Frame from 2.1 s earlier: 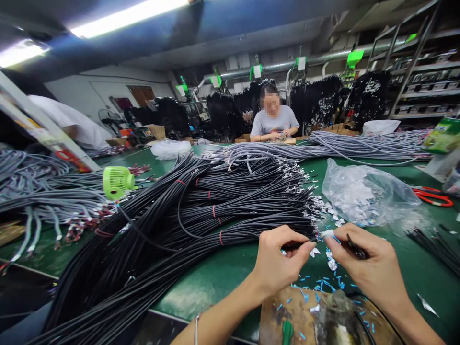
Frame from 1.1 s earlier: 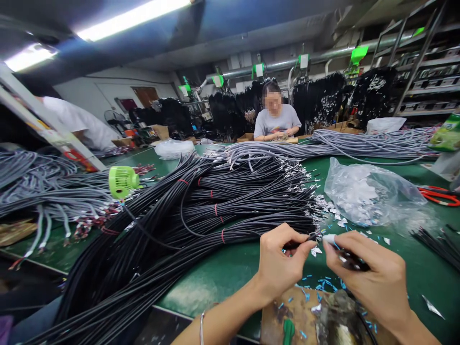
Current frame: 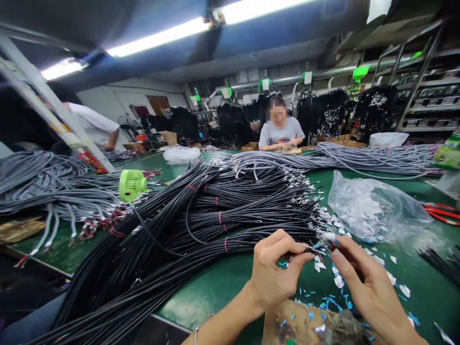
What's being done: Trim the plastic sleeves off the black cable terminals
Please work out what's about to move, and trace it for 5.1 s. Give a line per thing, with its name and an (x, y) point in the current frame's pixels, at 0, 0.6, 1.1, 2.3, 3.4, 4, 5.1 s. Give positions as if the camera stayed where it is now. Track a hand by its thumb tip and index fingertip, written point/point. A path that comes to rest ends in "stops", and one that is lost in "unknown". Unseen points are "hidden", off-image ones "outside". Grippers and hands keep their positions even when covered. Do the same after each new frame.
small black wire cutters: (350, 262) (353, 273) (355, 272) (364, 264) (355, 257) (347, 260) (354, 271)
black cable with stripped end: (308, 249) (310, 251) (310, 249) (310, 250) (314, 253) stops
left hand: (310, 252)/(308, 260) (309, 253)/(309, 261) (312, 252)/(310, 256) (312, 255)/(311, 263) (321, 260)/(313, 265) (317, 258)/(314, 267) (315, 260)/(314, 269)
right hand: (331, 254)/(325, 240) (326, 260)/(317, 253) (329, 258)/(321, 249) (326, 258)/(331, 262) (328, 251)/(327, 256) (324, 255)/(325, 253) (328, 261)/(330, 263)

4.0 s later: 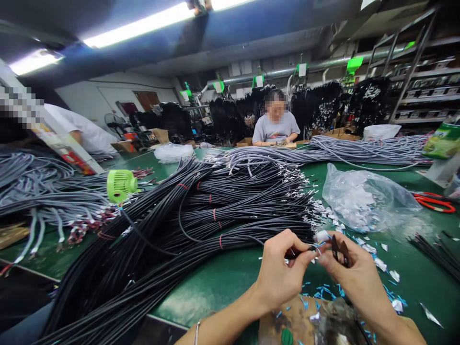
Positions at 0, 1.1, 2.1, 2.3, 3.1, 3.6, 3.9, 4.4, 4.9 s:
small black wire cutters: (340, 252) (346, 262) (359, 242) (354, 246) (376, 233) (342, 263) (349, 262) (348, 268) (348, 268)
black cable with stripped end: (310, 247) (309, 249) (309, 249) (309, 251) (304, 248) (309, 258) (302, 243) stops
left hand: (311, 252)/(307, 260) (308, 253)/(308, 262) (311, 249)/(310, 256) (312, 253)/(310, 259) (307, 248)/(306, 259) (315, 262)/(319, 272) (296, 244)/(297, 253) (296, 247)/(301, 255) (298, 249)/(305, 256)
right hand: (317, 248)/(319, 246) (321, 254)/(323, 256) (333, 233)/(336, 238) (319, 251)/(328, 254) (345, 229)/(346, 234) (322, 250)/(326, 261) (327, 250)/(321, 234) (320, 253)/(311, 243) (319, 254)/(310, 243)

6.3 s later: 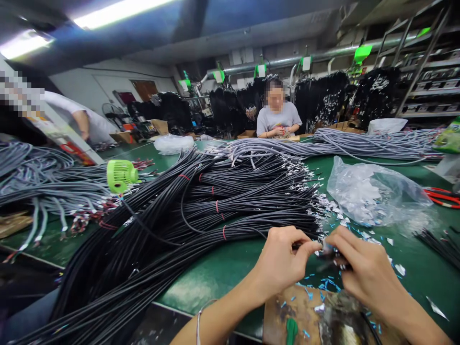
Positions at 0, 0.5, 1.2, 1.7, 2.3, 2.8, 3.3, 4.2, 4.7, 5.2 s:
small black wire cutters: (336, 256) (367, 239) (395, 217) (373, 248) (366, 258) (364, 252) (394, 238) (365, 249) (357, 251) (354, 258)
black cable with stripped end: (313, 244) (314, 242) (316, 245) (315, 235) (314, 242) (313, 237) (319, 265) hidden hidden hidden
black cable with foil-wrapped end: hidden hidden hidden hidden hidden hidden hidden (322, 234) (317, 234) (312, 234)
left hand: (316, 244)/(318, 256) (317, 242)/(316, 249) (321, 245)/(321, 252) (314, 238)/(317, 250) (316, 241)/(318, 252) (313, 236)/(314, 260) (308, 225)/(315, 244) (320, 238)/(327, 233) (316, 237)/(321, 235) (313, 236)/(316, 234)
right hand: (349, 264)/(325, 255) (338, 232)/(343, 242) (359, 214)/(358, 225) (337, 239)/(333, 225) (335, 241)/(332, 230) (332, 240)/(329, 220) (363, 225)/(363, 223) (335, 240)/(334, 242) (329, 242)/(327, 232) (326, 243)/(315, 234)

